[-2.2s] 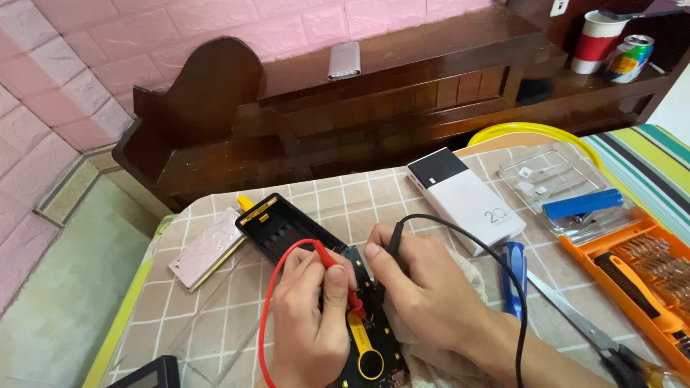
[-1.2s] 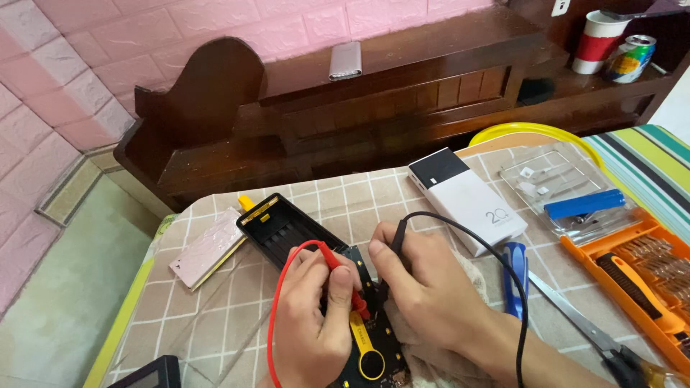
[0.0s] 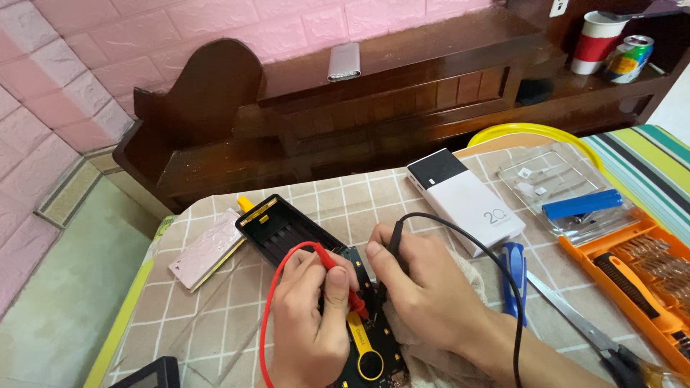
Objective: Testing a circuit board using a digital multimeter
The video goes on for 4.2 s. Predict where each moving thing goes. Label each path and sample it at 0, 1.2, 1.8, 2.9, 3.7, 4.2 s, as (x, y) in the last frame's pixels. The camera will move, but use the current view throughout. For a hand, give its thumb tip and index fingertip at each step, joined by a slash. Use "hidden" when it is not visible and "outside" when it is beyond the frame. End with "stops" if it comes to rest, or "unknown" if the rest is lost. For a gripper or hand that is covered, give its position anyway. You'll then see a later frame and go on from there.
red multimeter probe: (330, 264) (331, 265) (331, 264) (300, 274) (306, 275) (311, 274)
black multimeter probe: (394, 246) (392, 247) (391, 248) (385, 274) (382, 280) (379, 281)
left hand: (338, 269)/(352, 293) (339, 269)/(355, 291) (339, 268)/(354, 293) (305, 282)/(323, 316) (312, 281)/(327, 306) (316, 278)/(331, 302)
right hand: (368, 245)/(383, 276) (368, 247)/(379, 277) (367, 248)/(378, 278) (355, 280)/(361, 301) (353, 287)/(362, 302) (353, 288)/(359, 299)

